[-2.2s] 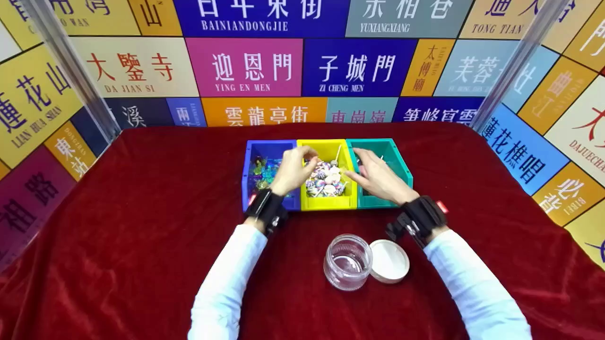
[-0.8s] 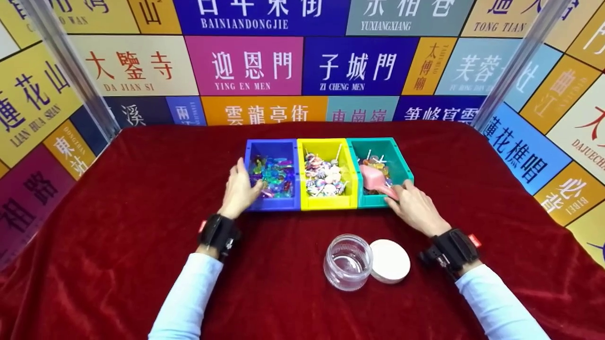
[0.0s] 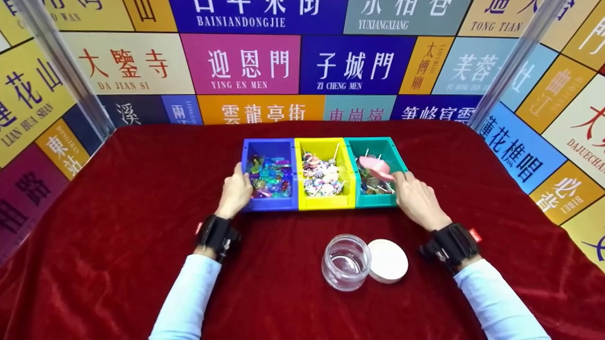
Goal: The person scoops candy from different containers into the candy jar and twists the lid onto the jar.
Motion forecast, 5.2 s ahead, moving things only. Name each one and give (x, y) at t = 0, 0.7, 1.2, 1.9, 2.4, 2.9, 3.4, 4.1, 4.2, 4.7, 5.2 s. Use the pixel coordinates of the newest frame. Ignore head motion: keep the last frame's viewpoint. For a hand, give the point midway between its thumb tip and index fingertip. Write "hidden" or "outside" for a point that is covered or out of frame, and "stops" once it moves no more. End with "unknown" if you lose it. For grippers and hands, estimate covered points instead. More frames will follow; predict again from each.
pink plastic scoop: (378, 169) (382, 165) (383, 168) (376, 167) (375, 167) (375, 164) (377, 169) (381, 180) (381, 179) (381, 184) (374, 220)
left hand: (251, 163) (251, 163) (251, 163) (251, 164) (251, 163) (251, 164) (250, 164) (288, 165) (302, 173) (349, 252) (348, 257)
right hand: (401, 176) (402, 170) (399, 179) (390, 170) (390, 174) (391, 174) (395, 180) (404, 187) (405, 186) (407, 190) (408, 216)

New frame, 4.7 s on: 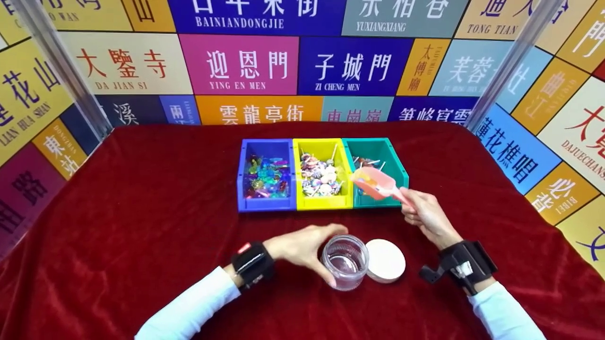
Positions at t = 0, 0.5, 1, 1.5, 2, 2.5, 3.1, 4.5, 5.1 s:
pink plastic scoop: (378, 184) (371, 220) (370, 221) (366, 219) (366, 217) (365, 217) (365, 218) (349, 180) (336, 176)
clear round candy jar: (344, 263) (344, 262) (338, 251) (332, 241) stops
left hand: (347, 251) (346, 257) (341, 246) (335, 235) (334, 236) (334, 235) (333, 235) (282, 166) (250, 164)
right hand: (404, 190) (405, 216) (404, 217) (402, 215) (393, 211) (389, 210) (388, 210) (368, 180) (352, 173)

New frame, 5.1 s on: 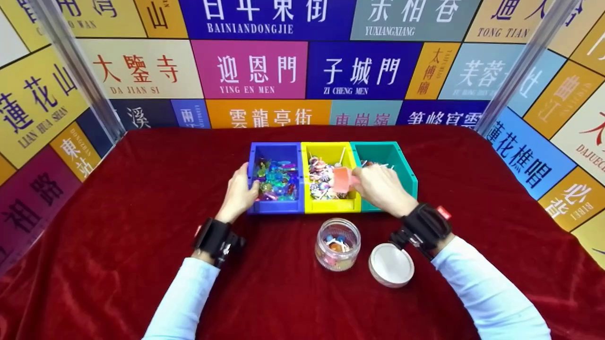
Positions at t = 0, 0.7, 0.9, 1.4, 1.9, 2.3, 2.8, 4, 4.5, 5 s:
pink plastic scoop: (344, 179) (341, 186) (341, 186) (333, 189) (340, 182) (340, 184) (329, 184) (327, 178) (330, 176) (333, 177)
right hand: (360, 177) (351, 183) (351, 182) (346, 183) (354, 182) (358, 181) (345, 185) (340, 183) (345, 181) (351, 180)

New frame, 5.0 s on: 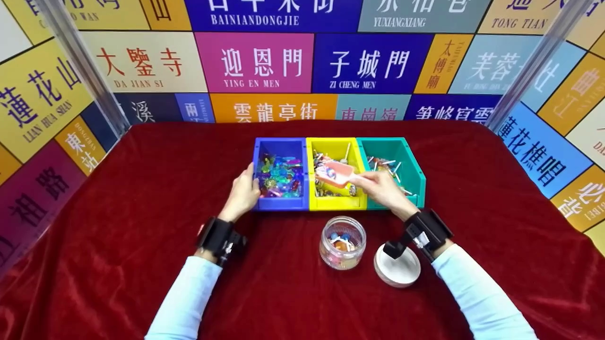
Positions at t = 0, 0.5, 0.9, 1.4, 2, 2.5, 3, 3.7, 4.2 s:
pink plastic scoop: (338, 174) (345, 175) (355, 181) (362, 195) (362, 215) (363, 220) (365, 220) (368, 220) (370, 221)
left hand: (262, 166) (266, 166) (279, 162) (313, 183) (340, 217) (345, 231) stops
right hand: (357, 177) (367, 176) (378, 182) (387, 196) (389, 212) (390, 216) (393, 217) (397, 217) (397, 219)

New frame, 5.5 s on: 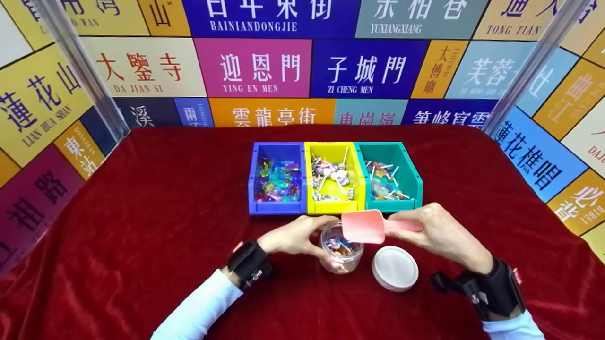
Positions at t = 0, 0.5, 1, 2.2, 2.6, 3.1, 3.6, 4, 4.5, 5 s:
pink plastic scoop: (368, 227) (357, 216) (332, 191) (290, 187) (289, 188) (282, 186) (280, 185) (279, 180) stops
left hand: (342, 236) (306, 191) (265, 168) (259, 171) stops
right hand: (393, 228) (385, 217) (356, 193) (301, 179) (303, 179) (297, 178) (296, 181) (286, 181) (288, 181) (293, 182)

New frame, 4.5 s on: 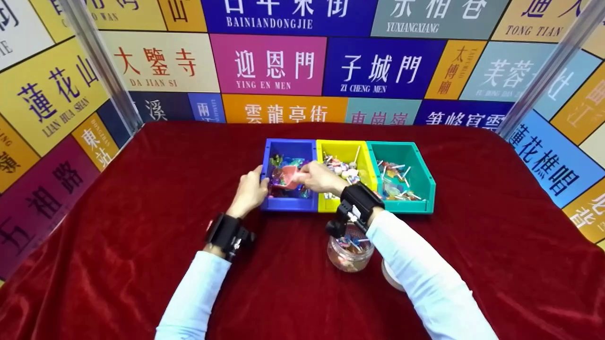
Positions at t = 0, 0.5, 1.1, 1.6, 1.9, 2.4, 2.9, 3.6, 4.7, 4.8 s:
pink plastic scoop: (288, 177) (288, 178) (296, 176) (306, 174) (321, 173) (353, 199) (366, 212) (378, 224) (383, 225) (383, 225)
left hand: (274, 168) (273, 168) (271, 164) (272, 155) (284, 159) (319, 181) (342, 212) (352, 232) (355, 236) (355, 236)
right hand: (301, 178) (305, 179) (318, 178) (332, 176) (347, 175) (389, 197) (396, 210) (406, 219) stops

